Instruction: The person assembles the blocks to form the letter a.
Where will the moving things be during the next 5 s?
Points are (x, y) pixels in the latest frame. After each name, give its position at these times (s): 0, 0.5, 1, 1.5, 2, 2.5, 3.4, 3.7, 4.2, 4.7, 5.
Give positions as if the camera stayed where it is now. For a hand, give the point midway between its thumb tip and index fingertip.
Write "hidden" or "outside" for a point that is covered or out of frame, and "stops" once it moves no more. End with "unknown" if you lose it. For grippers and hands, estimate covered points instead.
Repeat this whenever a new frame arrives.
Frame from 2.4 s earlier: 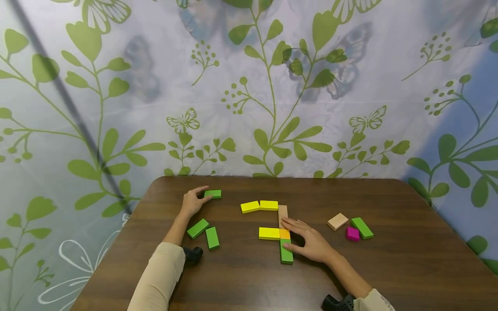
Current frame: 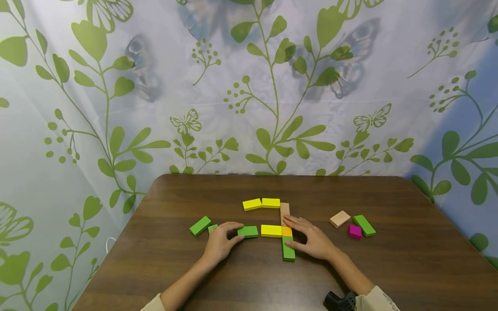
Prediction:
green rectangular block: (200, 225) (200, 225) (200, 225) (200, 225) (200, 225) (200, 225) (200, 225) (200, 226) (208, 230) stops
green rectangular block: (212, 228) (212, 228) (212, 228) (212, 228) (212, 228) (212, 228) (212, 228) (212, 228) (221, 238) stops
left hand: (247, 232) (249, 232) (249, 233) (249, 233) (248, 231) (226, 221) (208, 223) (209, 225) (216, 230) (224, 235) (226, 240)

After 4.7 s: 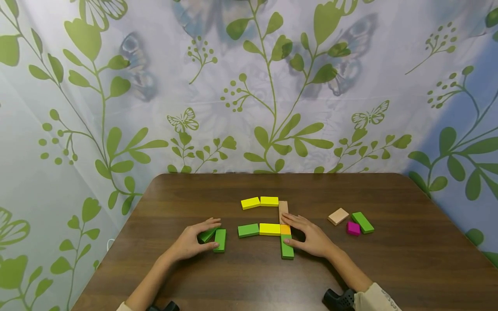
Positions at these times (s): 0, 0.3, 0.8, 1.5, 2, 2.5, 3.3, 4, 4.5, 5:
green rectangular block: (219, 240) (220, 240) (223, 243) (229, 249) (230, 246) stops
left hand: (222, 235) (224, 239) (228, 244) (235, 250) (235, 246) (236, 245) unknown

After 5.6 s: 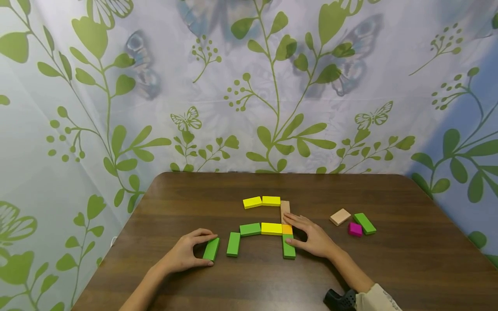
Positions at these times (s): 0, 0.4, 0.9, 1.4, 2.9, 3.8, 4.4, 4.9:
green rectangular block: (211, 249) (213, 254) (213, 257) (217, 265) (238, 269) (239, 267) stops
left hand: (218, 251) (221, 256) (216, 257) (217, 261) (233, 268) (235, 266) stops

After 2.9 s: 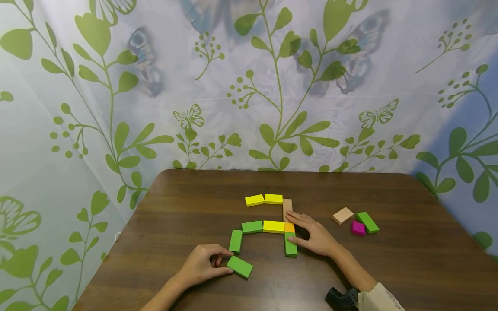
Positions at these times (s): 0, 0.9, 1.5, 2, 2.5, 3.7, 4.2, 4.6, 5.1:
left hand: (235, 266) (237, 264) (239, 263) (240, 264) (243, 263) (243, 262) (237, 246) (235, 234) (237, 241)

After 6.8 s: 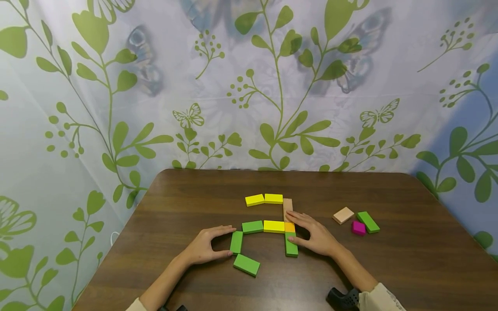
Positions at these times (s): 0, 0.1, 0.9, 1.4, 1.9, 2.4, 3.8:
right hand: (292, 228) (292, 228) (291, 221) (256, 258) (253, 268) (254, 267) (302, 221)

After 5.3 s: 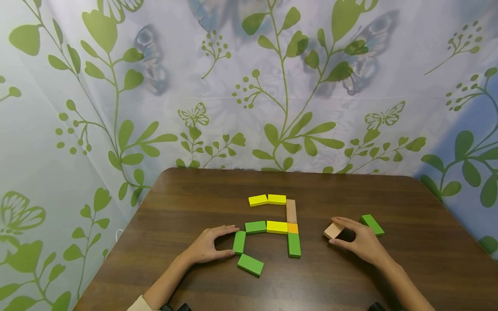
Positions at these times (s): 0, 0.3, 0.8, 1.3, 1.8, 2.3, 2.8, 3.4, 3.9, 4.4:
plain wooden block: (334, 230) (328, 239) (325, 251) (306, 263) (281, 273) (276, 270) stops
right hand: (336, 232) (330, 242) (333, 251) (316, 263) (289, 273) (283, 273) (283, 273) (283, 274) (295, 256) (349, 226)

